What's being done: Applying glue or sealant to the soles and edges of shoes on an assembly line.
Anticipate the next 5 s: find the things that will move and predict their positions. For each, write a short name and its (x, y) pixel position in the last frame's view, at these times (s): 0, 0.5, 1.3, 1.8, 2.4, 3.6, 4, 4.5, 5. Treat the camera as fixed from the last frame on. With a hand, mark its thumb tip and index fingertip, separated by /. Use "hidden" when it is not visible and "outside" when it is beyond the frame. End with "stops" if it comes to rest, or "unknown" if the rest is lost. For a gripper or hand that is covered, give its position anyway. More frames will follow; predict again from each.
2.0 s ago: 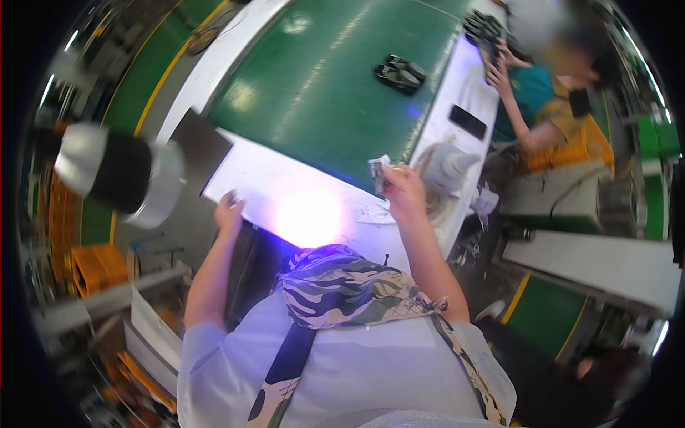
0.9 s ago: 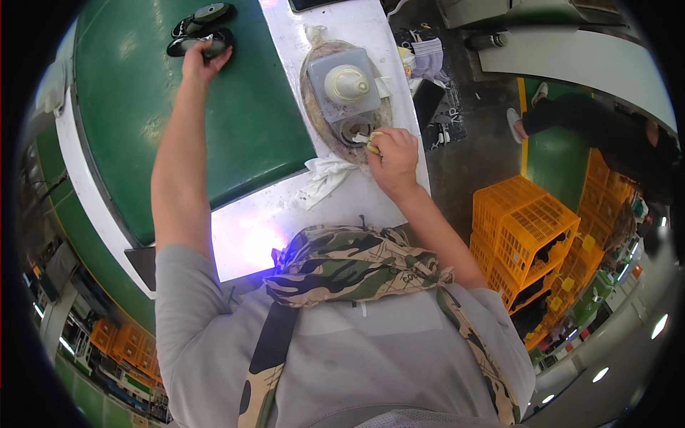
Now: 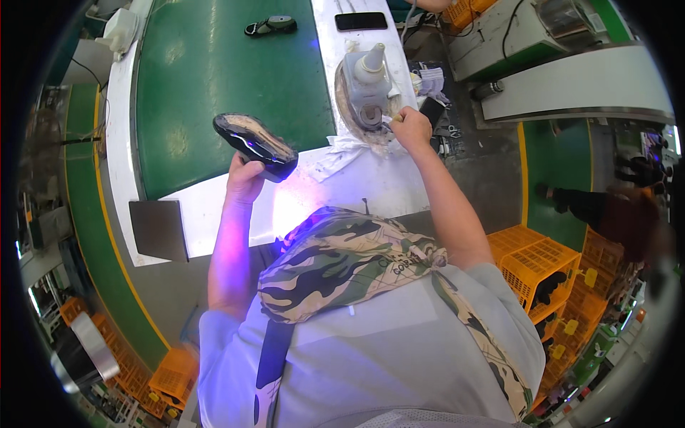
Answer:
small glue brush with wooden handle and cloth tip: (392, 118) (365, 104) (280, 134) (264, 117) (268, 155) (283, 142) (274, 144) (275, 164) (231, 234)
black and olive strap shoe: (255, 147) (270, 168) (268, 179) (274, 171) (259, 183) (229, 184) (211, 257) (235, 423) (290, 426)
left hand: (258, 164)/(264, 136) (294, 155)/(262, 133) (272, 165)/(256, 148) (283, 201)/(274, 173) (271, 201)/(268, 172) (263, 188)/(235, 178) (231, 249)/(208, 251) (231, 418)/(236, 420) outside
right hand: (393, 123)/(399, 120) (367, 109)/(376, 105) (283, 138)/(287, 123) (267, 122)/(276, 109) (272, 158)/(277, 145) (276, 150)/(279, 139) (276, 143)/(274, 134) (274, 161)/(273, 156) (228, 228)/(227, 228)

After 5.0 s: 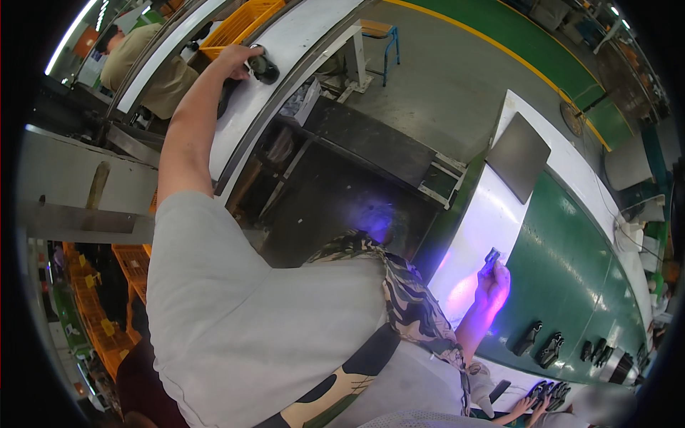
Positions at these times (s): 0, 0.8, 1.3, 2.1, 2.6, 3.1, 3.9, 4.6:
small glue brush with wooden handle and cloth tip: (492, 260) (484, 276) (470, 345) (443, 370) (500, 384) (506, 372) (516, 372) (495, 341)
black and olive strap shoe: (260, 66) (286, 58) stops
black and olive strap shoe: (528, 338) (528, 338) (528, 338) (526, 334) (531, 347) (509, 366) (500, 354) (507, 309)
dark strap shoe: (226, 96) (226, 98) hidden hidden hidden hidden hidden (239, 90)
left hand: (259, 49)/(247, 58) (218, 84)/(233, 76) (498, 240)/(495, 230) (524, 332)/(521, 328) (510, 347)/(525, 342) (499, 358)/(517, 362) (485, 349)/(495, 343) (502, 300)/(508, 297)
right hand: (498, 265)/(499, 265) (491, 281)/(490, 278) (474, 348)/(472, 350) (443, 371)/(441, 374) (499, 382)/(497, 385) (505, 372)/(505, 375) (514, 372)/(514, 378) (489, 342)/(494, 348)

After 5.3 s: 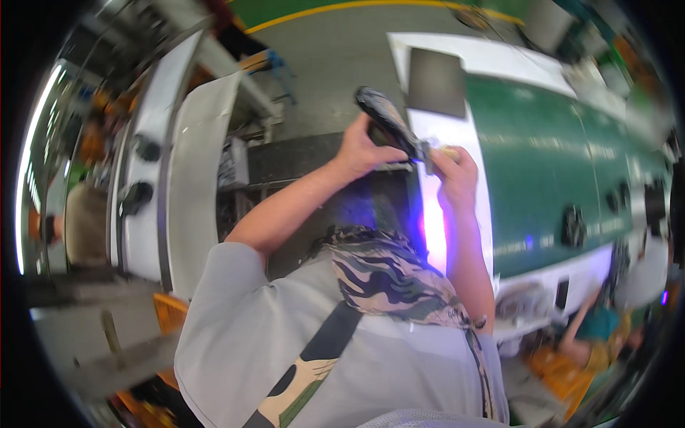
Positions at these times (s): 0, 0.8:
small glue brush with wooden handle and cloth tip: (433, 155) (438, 188)
left hand: (403, 154)/(393, 116) (149, 98)/(143, 98)
right hand: (434, 154)/(441, 151) (446, 186)/(446, 188)

